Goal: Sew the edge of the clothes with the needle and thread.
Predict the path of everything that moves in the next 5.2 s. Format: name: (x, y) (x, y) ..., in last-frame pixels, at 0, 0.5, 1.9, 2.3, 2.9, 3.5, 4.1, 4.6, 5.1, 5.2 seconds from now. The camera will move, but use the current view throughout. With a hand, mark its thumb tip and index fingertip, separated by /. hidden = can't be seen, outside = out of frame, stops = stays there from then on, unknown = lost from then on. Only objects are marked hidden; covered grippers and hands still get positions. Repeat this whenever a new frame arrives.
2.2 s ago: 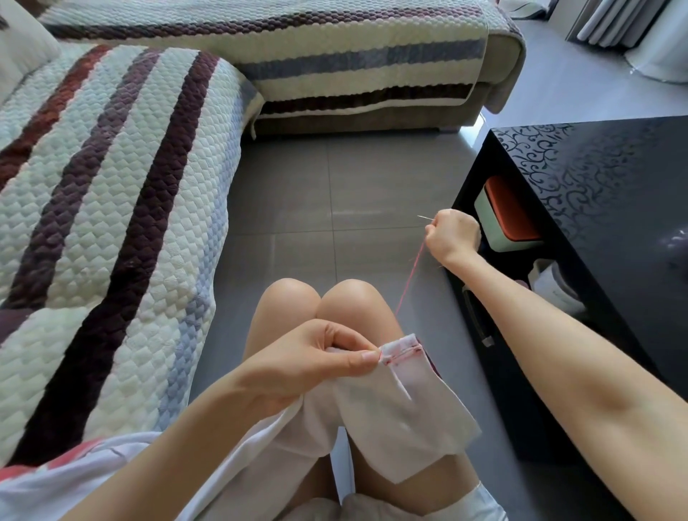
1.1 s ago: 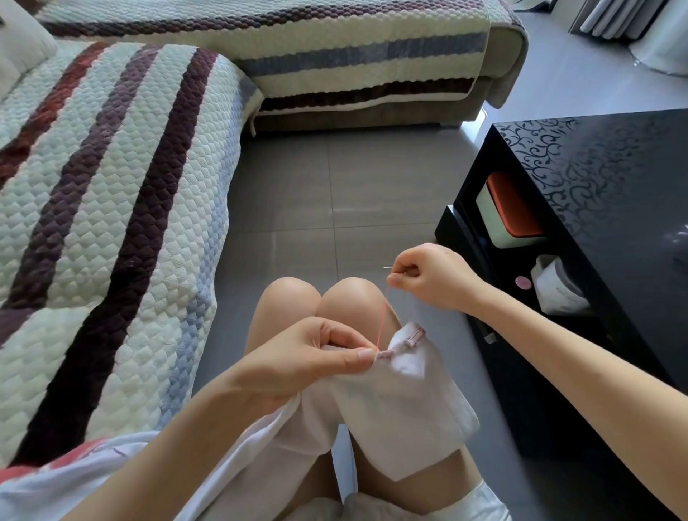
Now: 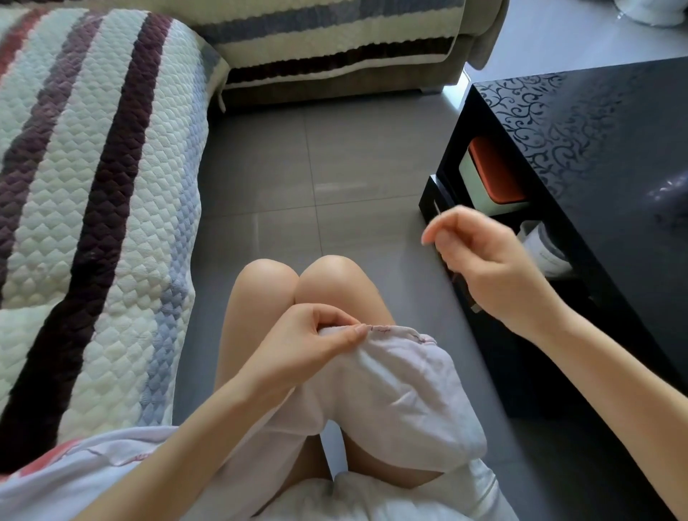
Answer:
white garment with red trim: (360, 395) (356, 393) (359, 394) (358, 395) (359, 398) (361, 398) (361, 410) (358, 392) stops
sewing needle with red thread: (437, 212) (370, 323) (381, 330) (380, 332) (382, 334) (378, 332) (364, 301) (523, 128) (358, 305) (357, 305)
left hand: (367, 322)/(369, 335) (348, 319)/(357, 329) (367, 323)/(372, 334) (371, 325)/(383, 338) (382, 333)/(393, 345) (383, 333)/(392, 343) (382, 339)/(383, 357) (359, 333)/(376, 337) (358, 330)/(376, 330) (359, 329)/(377, 331)
right hand: (433, 230)/(420, 240) (385, 328)/(388, 344) (386, 329)/(386, 347) (396, 341)/(377, 341) (379, 342)/(388, 344) (374, 329)/(371, 324) (369, 294)/(364, 300) (509, 123)/(502, 126) (356, 310)/(363, 317) (358, 314)/(367, 322)

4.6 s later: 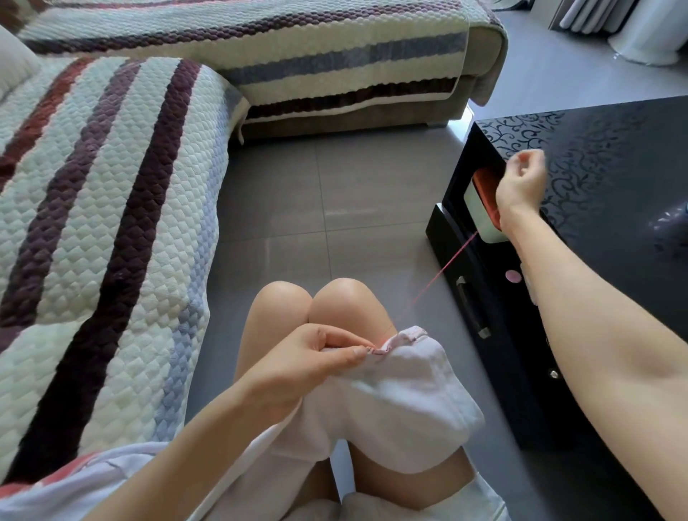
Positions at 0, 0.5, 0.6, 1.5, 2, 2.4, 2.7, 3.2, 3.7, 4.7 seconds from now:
sewing needle with red thread: (520, 163) (367, 325) (367, 324) (371, 275) (377, 275) (371, 266) (393, 323) (414, 332) (394, 347) (387, 351)
left hand: (369, 351)/(385, 355) (368, 348)/(384, 348) (369, 347)/(386, 349) (368, 351)/(384, 353) (368, 353)/(384, 357) (371, 349)/(379, 351) (367, 343)/(367, 350) (376, 345)/(381, 356) (374, 344)/(383, 352) (382, 349)/(390, 355)
right hand: (507, 159)/(501, 161) (366, 329)/(372, 337) (368, 333)/(376, 341) (369, 274)/(363, 276) (368, 278)/(376, 291) (368, 267)/(365, 269) (380, 348)/(399, 354) (396, 337)/(403, 338) (410, 349)/(408, 362) (395, 351)/(389, 362)

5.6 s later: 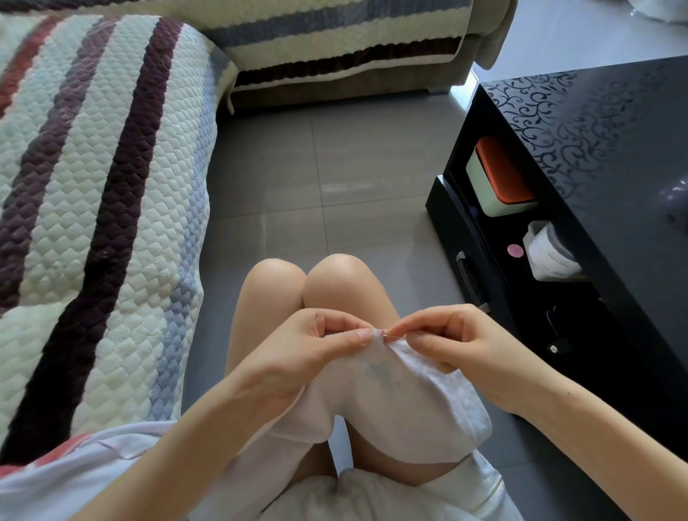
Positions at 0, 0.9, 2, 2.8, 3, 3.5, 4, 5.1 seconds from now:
sewing needle with red thread: (383, 334) (389, 324) (404, 232) (382, 311) (377, 309) (457, 214) (374, 318) (403, 320)
left hand: (379, 332)/(392, 341) (384, 320)/(395, 336) (376, 336)/(390, 340) (373, 336)/(389, 337) (371, 338)/(389, 338) (371, 348)/(385, 349) (371, 340)/(386, 341) (364, 337)/(371, 345)
right hand: (405, 336)/(383, 340) (388, 340)/(390, 349) (386, 253)/(392, 254) (372, 328)/(373, 331) (367, 325)/(372, 329) (465, 220)/(464, 223) (363, 326)/(367, 339) (392, 341)/(420, 352)

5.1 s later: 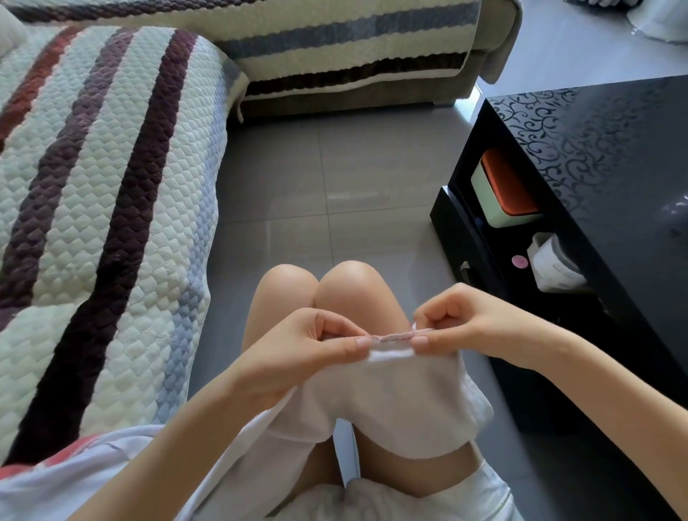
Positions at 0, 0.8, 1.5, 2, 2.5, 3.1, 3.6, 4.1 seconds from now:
sewing needle with red thread: (414, 327) (396, 342) (392, 343) (392, 344) (394, 343) (395, 344) (400, 335) (380, 333)
left hand: (376, 343)/(381, 351) (379, 334)/(384, 345) (381, 337)/(388, 344) (387, 342)/(392, 351) (387, 341)/(396, 348) (394, 341)/(401, 357) (396, 335)/(404, 347) (391, 329)/(402, 341)
right hand: (403, 347)/(431, 359) (409, 348)/(412, 359) (398, 344)/(401, 359) (395, 348)/(395, 360) (398, 343)/(393, 350) (397, 348)/(394, 354) (403, 336)/(408, 349) (381, 319)/(379, 325)

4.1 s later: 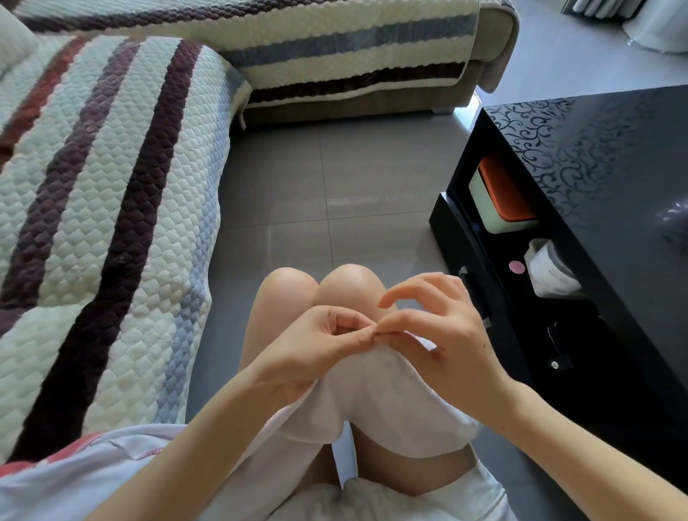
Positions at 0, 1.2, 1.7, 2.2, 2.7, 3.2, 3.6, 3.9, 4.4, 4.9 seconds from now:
sewing needle with red thread: (376, 333) (419, 197) (382, 296) (425, 212) (388, 334) (419, 301) (409, 309) (402, 324) (405, 258) (424, 164)
left hand: (386, 329)/(397, 340) (383, 351)/(393, 356) (380, 347)/(391, 353) (383, 352)/(391, 356) (378, 347)/(389, 350) (381, 352)/(391, 356) (377, 352)/(390, 355) (375, 354)/(391, 356) (367, 341)/(384, 345) (367, 345)/(382, 349)
right hand: (376, 320)/(375, 325) (417, 199)/(415, 201) (371, 303)/(387, 313) (426, 214)/(434, 216) (386, 339)/(396, 347) (423, 309)/(379, 298) (411, 312)/(387, 320) (389, 338)/(380, 343) (403, 263)/(402, 264) (428, 170)/(420, 175)

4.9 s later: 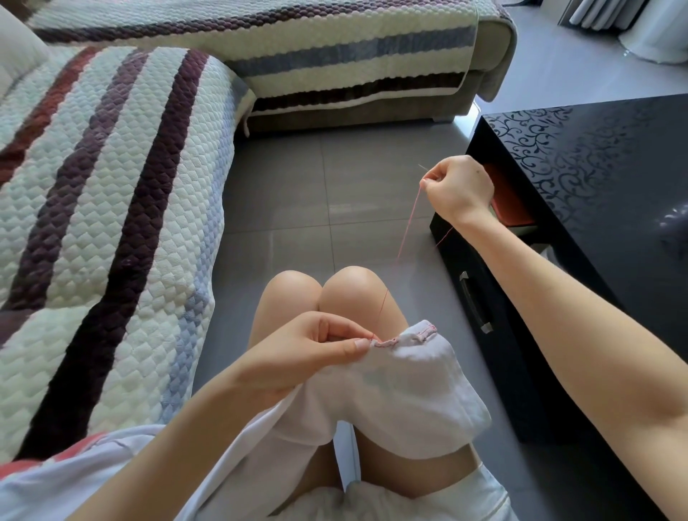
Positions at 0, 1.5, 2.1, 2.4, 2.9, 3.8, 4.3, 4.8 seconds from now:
white garment with red trim: (372, 400) (371, 413) (349, 421) (351, 408) (366, 405) (369, 415) stops
sewing needle with red thread: (425, 170) (430, 324) (429, 359) (426, 331) (428, 322) (408, 361) (408, 326) (396, 336)
left hand: (370, 344)/(385, 348) (352, 389)/(342, 380) (294, 373)/(288, 383) (347, 340)/(343, 337) (384, 326)/(381, 340) (380, 342)/(375, 341) (383, 331)/(383, 340) (381, 327)/(384, 338)
right hand: (429, 176)/(421, 181) (419, 324)/(441, 339) (415, 372)/(447, 380) (411, 341)/(437, 349) (412, 330)/(432, 338) (411, 330)/(413, 336) (393, 331)/(403, 335) (410, 342)/(409, 351)

